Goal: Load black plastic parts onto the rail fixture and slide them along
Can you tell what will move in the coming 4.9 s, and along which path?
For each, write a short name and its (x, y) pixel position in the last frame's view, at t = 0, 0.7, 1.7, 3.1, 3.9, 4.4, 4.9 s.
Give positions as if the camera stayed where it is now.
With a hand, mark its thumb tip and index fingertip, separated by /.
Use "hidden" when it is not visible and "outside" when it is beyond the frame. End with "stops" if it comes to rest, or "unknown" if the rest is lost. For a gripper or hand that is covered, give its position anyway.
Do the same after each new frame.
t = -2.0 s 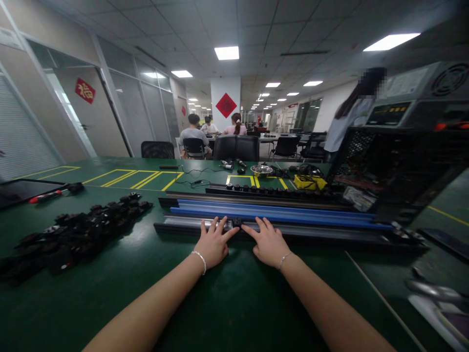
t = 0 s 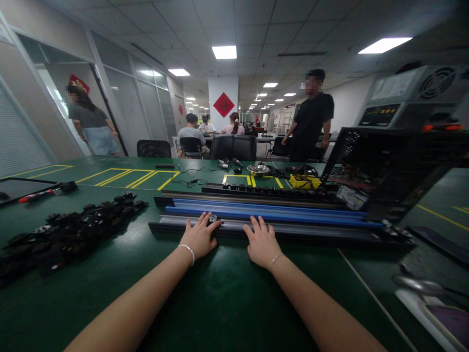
small black plastic part: (213, 219) (200, 218) (182, 216) (160, 219) (140, 219) hidden hidden
left hand: (214, 239)/(221, 221) (202, 237)/(208, 221) (184, 233)/(188, 220) (166, 231)/(169, 217) (148, 229)/(147, 216) (114, 219)/(107, 210) (129, 215)/(124, 210)

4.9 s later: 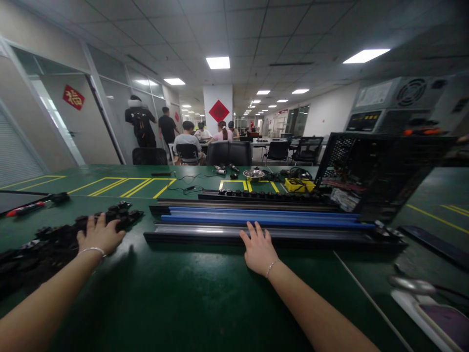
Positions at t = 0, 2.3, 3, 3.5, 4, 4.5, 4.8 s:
small black plastic part: hidden hidden (357, 232) (351, 231) (345, 230) (335, 229) (327, 227)
left hand: (124, 226)/(119, 220) (209, 240)/(207, 237) stops

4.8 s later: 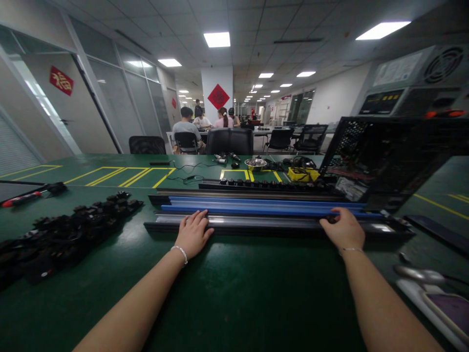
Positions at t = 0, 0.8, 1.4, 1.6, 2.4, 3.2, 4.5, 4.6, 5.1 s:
small black plastic part: (333, 217) (321, 217) (313, 217) (310, 217) (302, 219) (296, 218) (278, 219) (276, 219) (271, 220)
left hand: (211, 229)/(209, 226) (212, 229)/(209, 226) (212, 229)/(210, 226) (212, 229)/(210, 226) (211, 229)/(210, 225) (211, 229)/(213, 216) stops
right hand: (325, 219)/(331, 211) (314, 219)/(318, 211) (306, 219)/(307, 212) (304, 219)/(305, 214) (296, 219)/(296, 215) (289, 220)/(289, 215) (278, 223)/(277, 216) (277, 223)/(276, 216) (274, 223)/(272, 216)

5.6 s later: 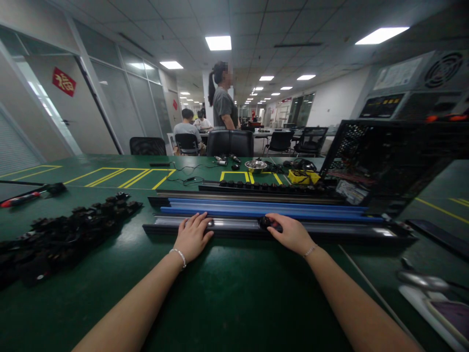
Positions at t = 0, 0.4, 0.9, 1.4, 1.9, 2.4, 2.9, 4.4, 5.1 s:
small black plastic part: (265, 222) (263, 222) (259, 222) (252, 223) (247, 222) (241, 221) (238, 221) (229, 220) (224, 220)
right hand: (271, 228)/(266, 217) (269, 228)/(270, 226) (266, 231)/(263, 226) (262, 236)/(256, 226) (258, 238)/(251, 225) (252, 243)/(246, 225) stops

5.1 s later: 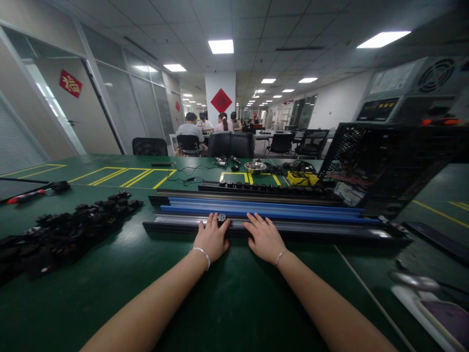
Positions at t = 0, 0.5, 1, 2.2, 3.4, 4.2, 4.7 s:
small black plastic part: (221, 219) (214, 218) (206, 218) (186, 218) (172, 218) (162, 218) (156, 218)
left hand: (227, 241)/(229, 219) (220, 239)/(222, 219) (213, 238)/(214, 219) (194, 234)/(194, 218) (181, 232)/(181, 216) (175, 229)/(173, 216) (171, 223)/(166, 215)

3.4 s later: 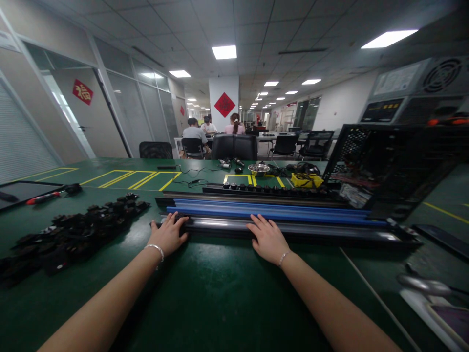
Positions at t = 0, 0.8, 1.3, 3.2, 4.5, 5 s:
small black plastic part: (178, 219) (169, 219) (163, 219) hidden hidden hidden
long dark gray rail: (278, 231) (278, 231) (278, 231) (278, 231) (267, 230) (268, 231)
left hand: (186, 233)/(187, 218) (181, 230)/(178, 218) (177, 224)/(172, 217) (111, 205)/(99, 205) (200, 229)/(199, 230) (200, 230)/(199, 230)

